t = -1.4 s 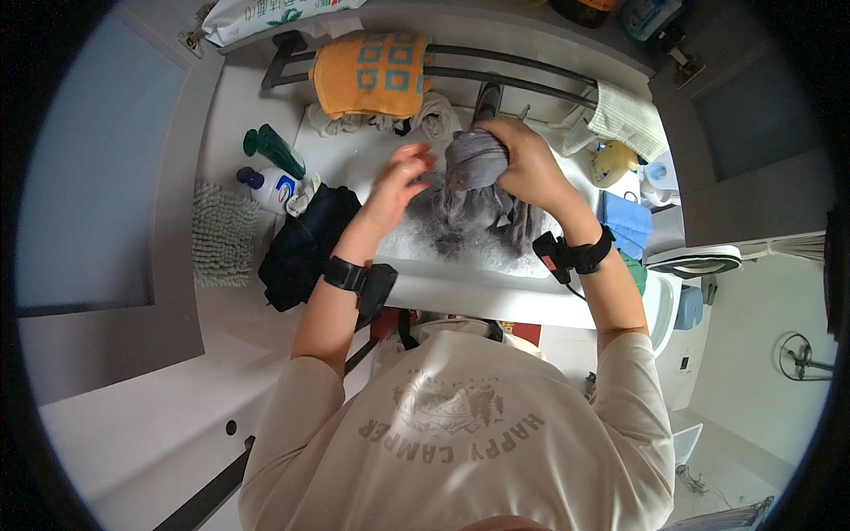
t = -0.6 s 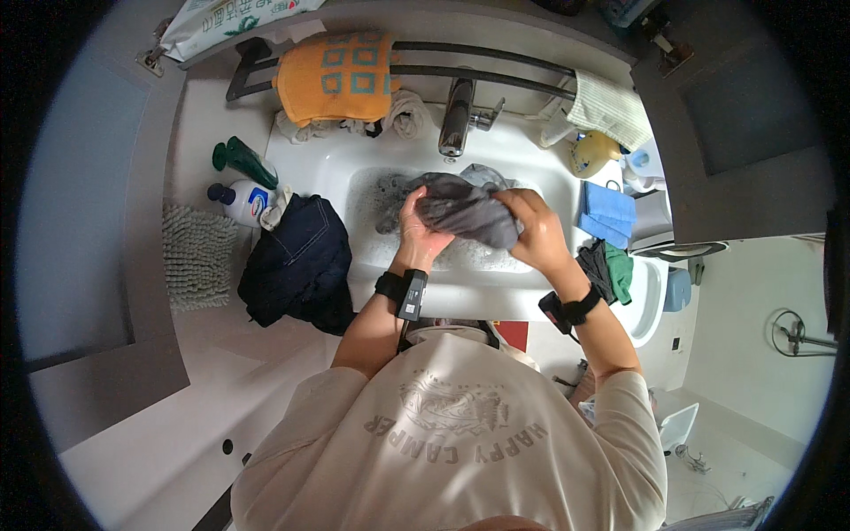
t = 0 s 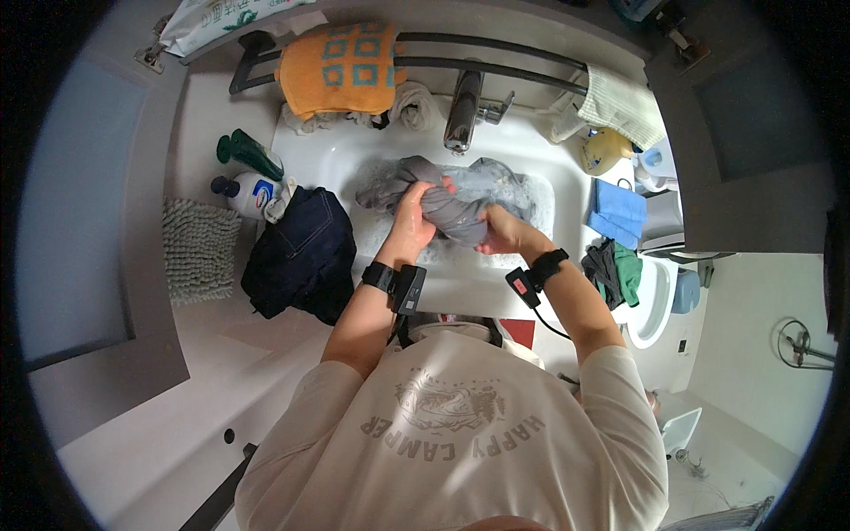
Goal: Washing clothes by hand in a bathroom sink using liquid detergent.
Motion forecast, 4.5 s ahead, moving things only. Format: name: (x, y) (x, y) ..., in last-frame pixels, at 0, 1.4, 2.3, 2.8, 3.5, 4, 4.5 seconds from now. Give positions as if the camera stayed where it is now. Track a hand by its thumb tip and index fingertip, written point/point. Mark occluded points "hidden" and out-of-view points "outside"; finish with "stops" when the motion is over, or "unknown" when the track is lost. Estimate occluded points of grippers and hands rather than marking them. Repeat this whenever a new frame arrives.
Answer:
dark grey garment: (445, 207) (431, 202) (469, 203) (447, 231) (429, 263) (437, 273) (419, 268)
left hand: (429, 181)/(439, 179) (442, 187)/(450, 194) (474, 255)/(462, 245) (461, 231)/(465, 234) (399, 207)/(423, 204) (419, 211)/(431, 213) (415, 219)/(396, 189)
right hand: (474, 211)/(470, 228) (459, 220)/(454, 234) (469, 198)/(471, 192) (448, 227)/(458, 183) (412, 219)/(421, 192) (421, 214)/(427, 216) (426, 223)/(424, 222)

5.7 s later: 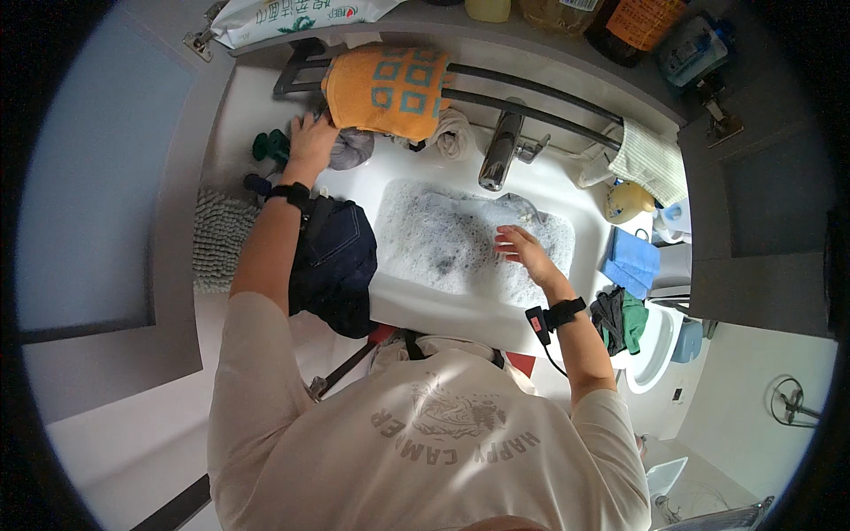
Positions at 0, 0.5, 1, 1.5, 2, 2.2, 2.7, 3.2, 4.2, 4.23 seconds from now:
light grey garment: (498, 215) (498, 215) (492, 241) (487, 264) (488, 242) (488, 233) (479, 230) (480, 230) (472, 235) (473, 234)
left hand: (322, 141)/(335, 119) (358, 152)/(352, 142) (446, 253)/(461, 220) (445, 272)/(448, 259) (425, 230)/(424, 214) (423, 191)/(418, 172) (425, 216)/(414, 190) (448, 222)/(450, 208) (437, 251)/(444, 242) (445, 255)/(454, 244)
right hand: (508, 230)/(498, 230) (495, 236)/(490, 208) (490, 273)/(485, 260) (515, 300)/(511, 274) (543, 218)/(548, 217) (565, 186)/(569, 181) (555, 186)/(561, 182) (528, 219)/(540, 223) (537, 278)/(518, 258) (536, 278)/(518, 261)

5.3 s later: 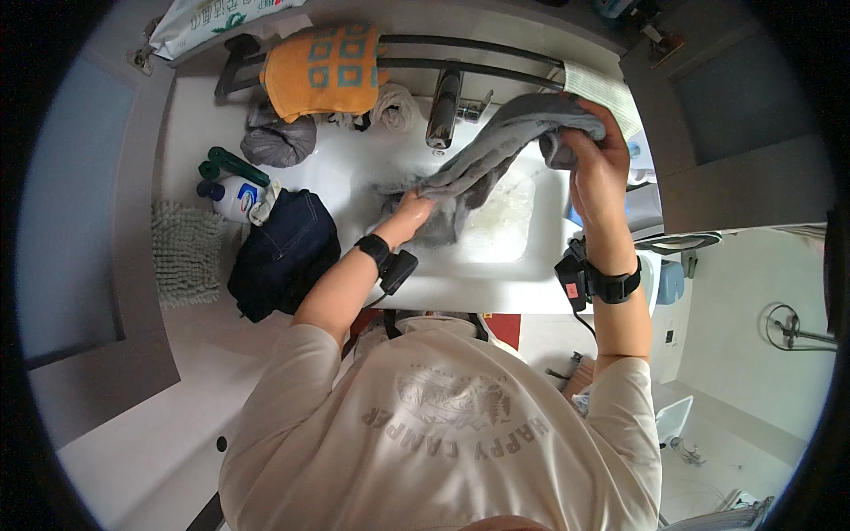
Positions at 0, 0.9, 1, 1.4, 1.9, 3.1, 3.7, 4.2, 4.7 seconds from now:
light grey garment: (489, 153) (460, 204) (465, 199) (426, 212) (465, 205) (433, 200) (426, 189) (447, 207) (456, 200)
left hand: (446, 191)/(436, 189) (483, 159)/(487, 166) (470, 146)/(478, 154) (412, 171)/(455, 193) (434, 177)/(452, 177) (409, 164)/(419, 166) (433, 181)/(434, 175) (448, 203)/(457, 192) (467, 228)/(460, 213)
right hand: (563, 135)/(569, 102) (480, 202)/(491, 147) (494, 187)/(495, 150) (447, 217)/(430, 213) (521, 228)/(514, 216) (446, 231)/(470, 183) (440, 251)/(437, 250) (484, 189)/(432, 209) (471, 162)/(464, 160)

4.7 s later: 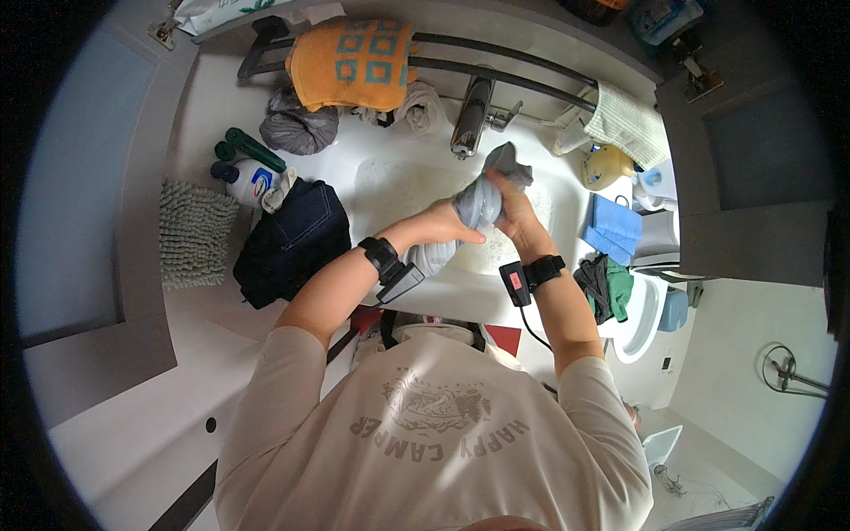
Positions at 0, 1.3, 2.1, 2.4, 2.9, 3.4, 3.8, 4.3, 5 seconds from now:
light grey garment: (473, 208) (444, 268) (447, 262) (447, 261) (445, 262) (443, 263) (444, 263) (435, 261) (422, 221)
left hand: (480, 239)/(475, 222) (440, 216)/(441, 223) (434, 246)/(444, 230) (436, 247)/(445, 232) (431, 245)/(440, 231) (430, 251)/(440, 233) (428, 249)/(438, 232) (429, 248)/(426, 226) (416, 203)/(406, 198)
right hand: (492, 172)/(485, 169) (447, 244)/(444, 219) (472, 237)/(466, 232) (473, 232)/(469, 230) (468, 225)/(459, 214) (467, 231)/(469, 231) (467, 223)/(455, 204) (445, 269)/(441, 233) (462, 223)/(470, 187)

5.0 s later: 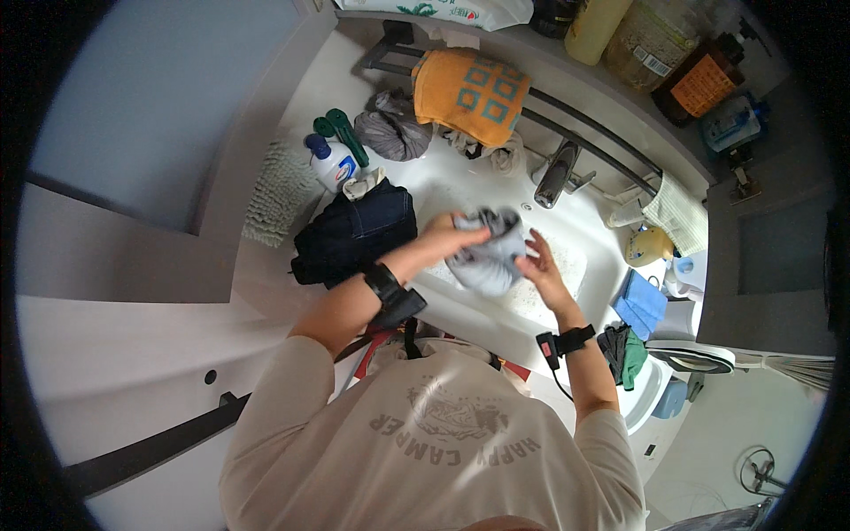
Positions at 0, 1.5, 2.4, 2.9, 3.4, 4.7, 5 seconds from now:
light grey garment: (486, 251) (402, 118) (400, 110) stops
navy garment with white trim: (363, 185) (363, 185) (363, 185) (363, 185) (380, 219) (344, 195) (447, 122)
dark denim jeans: (355, 234) (355, 234) (355, 234) (363, 243) (341, 267) (330, 269) (320, 255)
left hand: (485, 234)/(473, 227) (413, 133)/(370, 114) (409, 158)/(389, 129) (353, 242)/(328, 214) (390, 285)/(371, 243) (378, 298)/(389, 284) (349, 257)/(361, 242)
right hand: (518, 263)/(531, 234) (525, 284)/(523, 270) (523, 283)/(532, 275) (449, 246)/(448, 225) (391, 242)/(411, 203) (365, 170)/(370, 147) (531, 99)/(535, 95)

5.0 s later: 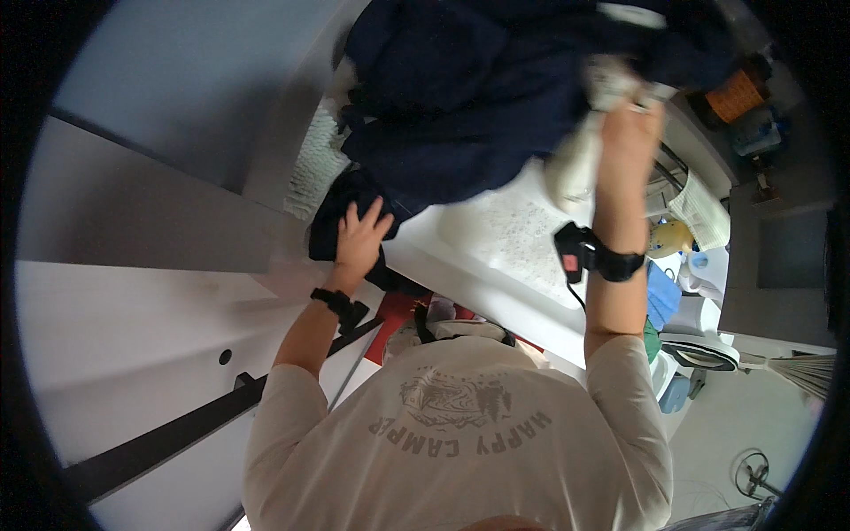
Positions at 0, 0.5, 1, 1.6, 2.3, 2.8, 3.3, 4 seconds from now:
navy garment with white trim: (511, 100) (585, 258) (525, 232) (483, 240) (390, 180) stops
dark denim jeans: (348, 228) (372, 203) (359, 227) stops
left hand: (375, 233)/(389, 218) (372, 227)/(375, 189) (489, 194)/(524, 205) (463, 214)/(482, 222) (368, 149)/(343, 150) (379, 176)/(364, 174) stops
right hand: (594, 89)/(596, 86) (650, 216)/(647, 201) (563, 210)/(543, 200) (483, 235)/(479, 236) (605, 186)/(613, 183) (615, 164)/(606, 179) (618, 166)/(609, 184) (619, 171)/(607, 183)

